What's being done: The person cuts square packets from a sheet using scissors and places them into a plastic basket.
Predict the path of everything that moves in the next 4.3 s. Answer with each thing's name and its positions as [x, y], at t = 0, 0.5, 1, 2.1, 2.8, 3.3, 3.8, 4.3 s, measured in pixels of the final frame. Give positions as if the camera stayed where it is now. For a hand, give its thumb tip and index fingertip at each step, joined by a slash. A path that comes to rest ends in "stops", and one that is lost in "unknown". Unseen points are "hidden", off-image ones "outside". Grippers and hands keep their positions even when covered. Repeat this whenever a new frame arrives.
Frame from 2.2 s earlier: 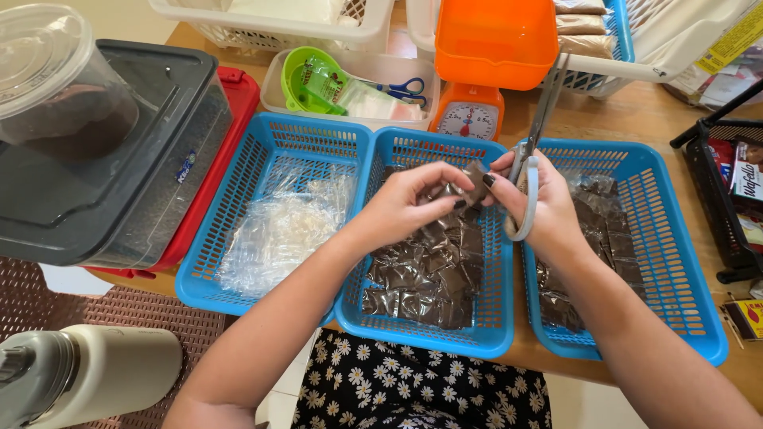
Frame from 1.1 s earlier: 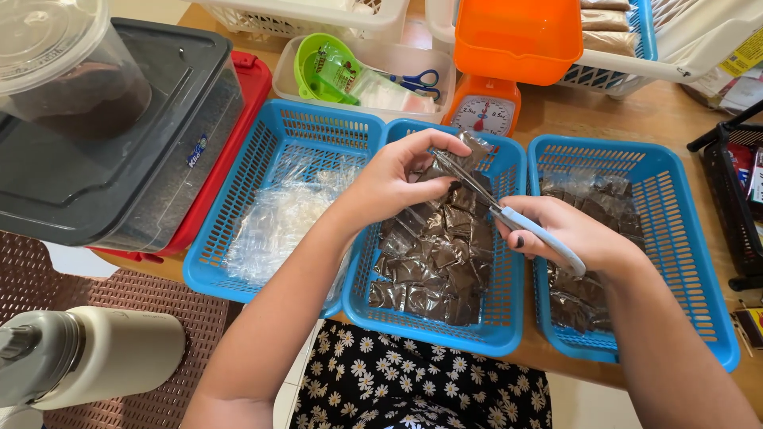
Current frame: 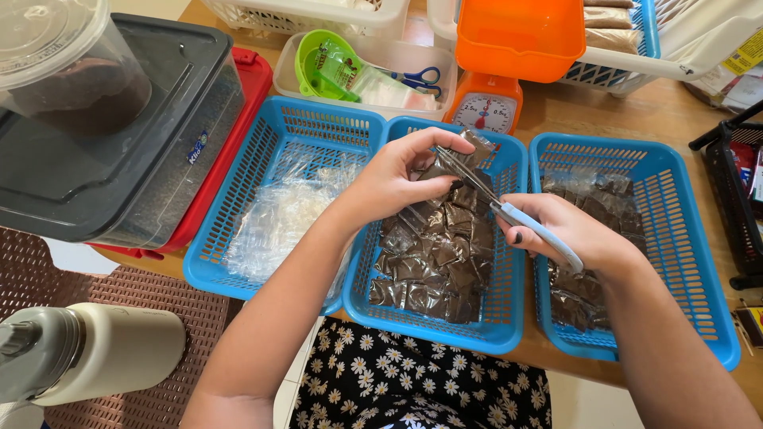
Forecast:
scissors with light blue handles: [498, 206] [497, 206] [495, 206] [494, 204] [489, 203] [487, 204] [505, 177] [534, 156]
strip of brown packets: [466, 155] [468, 156] [467, 157] [471, 163] [474, 170] [476, 175] [466, 192] [481, 187]
left hand: [451, 180]/[469, 153] [452, 182]/[471, 155] [455, 184]/[472, 156] [467, 181]/[479, 143] [469, 191]/[482, 150] [473, 194]/[487, 152] [470, 201]/[483, 146] [467, 202]/[484, 157]
right hand: [511, 233]/[518, 241] [507, 235]/[516, 241] [504, 236]/[515, 241] [493, 229]/[505, 237] [487, 231]/[504, 238] [484, 230]/[500, 239] [488, 200]/[492, 211] [510, 181]/[510, 182]

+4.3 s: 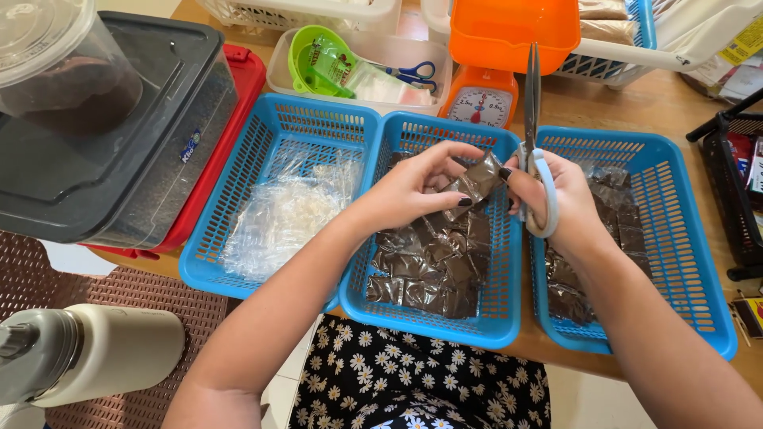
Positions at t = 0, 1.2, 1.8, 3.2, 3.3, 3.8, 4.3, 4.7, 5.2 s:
scissors with light blue handles: [529, 150] [492, 199] [491, 200] stops
strip of brown packets: [476, 182] [455, 143] [457, 147] [458, 150] [458, 150] [460, 156] [464, 158] [464, 161] [470, 169]
left hand: [462, 197]/[479, 152] [445, 174]/[460, 148] [447, 179]/[462, 152] [449, 183]/[464, 152] [451, 185]/[464, 153] [452, 187]/[464, 145] [454, 186]/[467, 143] [462, 186]/[470, 138] [465, 193]/[473, 146]
right hand: [505, 176]/[505, 177] [500, 227]/[498, 232] [500, 225]/[512, 233] [500, 226]/[517, 235] [503, 228]/[515, 236] [500, 226]/[512, 235] [498, 228]/[510, 235] [489, 221]/[508, 235] [487, 222]/[501, 234]

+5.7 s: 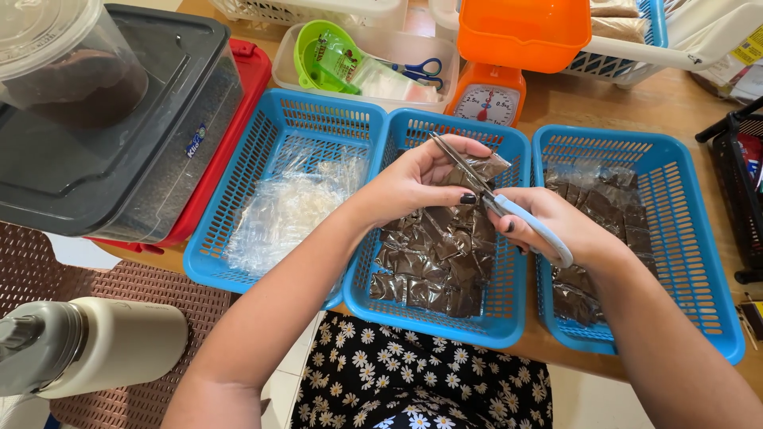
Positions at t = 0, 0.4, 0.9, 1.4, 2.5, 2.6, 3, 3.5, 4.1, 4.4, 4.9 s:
scissors with light blue handles: [490, 197] [509, 172] [544, 143] [536, 153] [503, 196] stops
strip of brown packets: [479, 170] [468, 189] [487, 181] [464, 134] [468, 147] stops
left hand: [473, 197]/[487, 150] [472, 201]/[487, 140] [472, 201]/[491, 161] [454, 169]/[471, 133] [452, 177]/[471, 145] stops
right hand: [493, 220]/[507, 237] [495, 195]/[500, 210] [518, 175]/[516, 172] [515, 168]/[516, 174] [512, 224]/[506, 231] [512, 223]/[514, 232] [511, 224]/[513, 233] [511, 222]/[517, 231] [511, 221]/[518, 229] [514, 220]/[527, 229] [514, 221]/[519, 228]

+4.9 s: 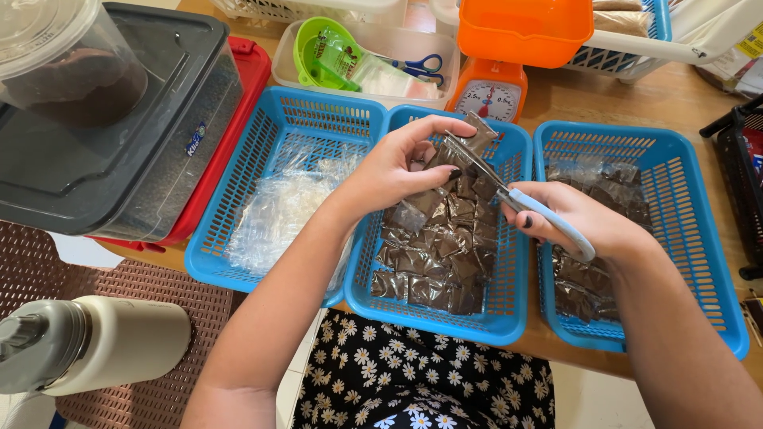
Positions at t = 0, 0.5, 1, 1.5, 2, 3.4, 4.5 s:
scissors with light blue handles: [507, 192] [505, 193] [506, 192] [505, 193] [504, 193] [499, 195] [506, 171]
strip of brown packets: [467, 141] [469, 144] [469, 144] [469, 145] [471, 149] [478, 166] [473, 181]
left hand: [450, 170]/[471, 137] [451, 174]/[475, 138] [449, 172]/[473, 137] [453, 176]/[475, 139] [455, 180]/[474, 144] [465, 191]/[484, 152] [472, 194]/[487, 132]
right hand: [516, 218]/[521, 225] [515, 217]/[527, 226] [513, 216]/[531, 227] [512, 216]/[530, 227] [515, 221]/[527, 229] [509, 225]/[515, 231] [491, 195]/[495, 196]

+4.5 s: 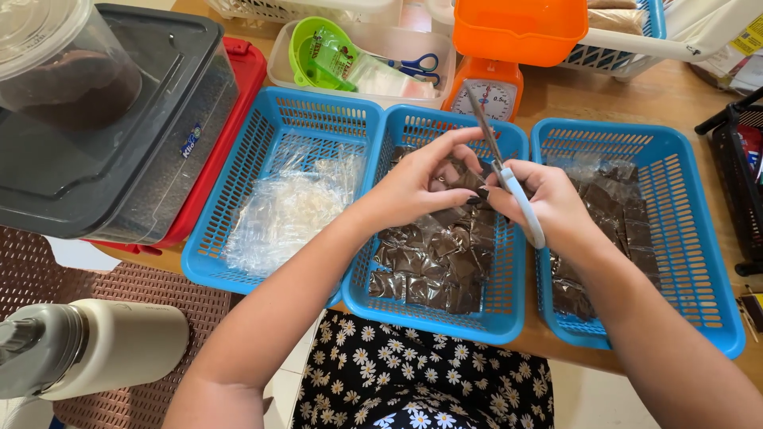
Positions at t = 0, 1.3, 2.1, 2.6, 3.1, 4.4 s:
scissors with light blue handles: [502, 169] [504, 191] [500, 191] stops
strip of brown packets: [469, 180] [457, 129] [464, 140] [466, 141] [465, 141] [472, 155]
left hand: [468, 192]/[482, 131] [445, 161]/[454, 141] [450, 170]/[464, 147] [451, 174]/[465, 147] [453, 173]/[465, 145] [457, 182]/[471, 147]
right hand: [486, 193]/[491, 195] [505, 213]/[524, 225] [503, 212]/[525, 226] [502, 214]/[525, 226] [502, 213]/[522, 226] [502, 221]/[519, 229]

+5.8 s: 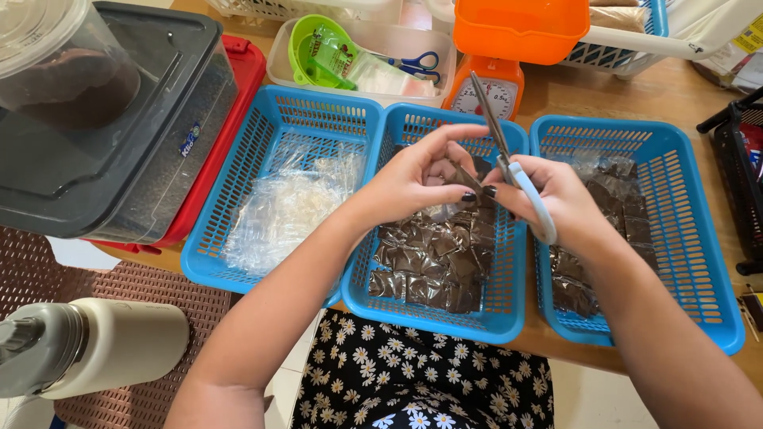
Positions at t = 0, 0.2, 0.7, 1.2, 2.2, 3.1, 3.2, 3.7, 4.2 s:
scissors with light blue handles: [507, 162] [505, 165] [527, 142] [525, 163] [498, 191] stops
strip of brown packets: [466, 180] [468, 181] [476, 176] [444, 122] [462, 137] [462, 140] [463, 140] [465, 144] [466, 148]
left hand: [466, 191]/[483, 130] [474, 195]/[486, 137] [467, 193]/[486, 179] [434, 148]/[455, 126] [444, 166]/[466, 147] [446, 169]/[467, 146] [447, 168]/[467, 145] [450, 173]/[471, 148] [454, 175]/[471, 148]
right hand: [495, 193]/[495, 196] [490, 194]/[489, 191] [508, 173]/[508, 174] [516, 185]/[513, 190] [493, 216]/[521, 224] [495, 218]/[519, 229] [494, 218]/[517, 231] stops

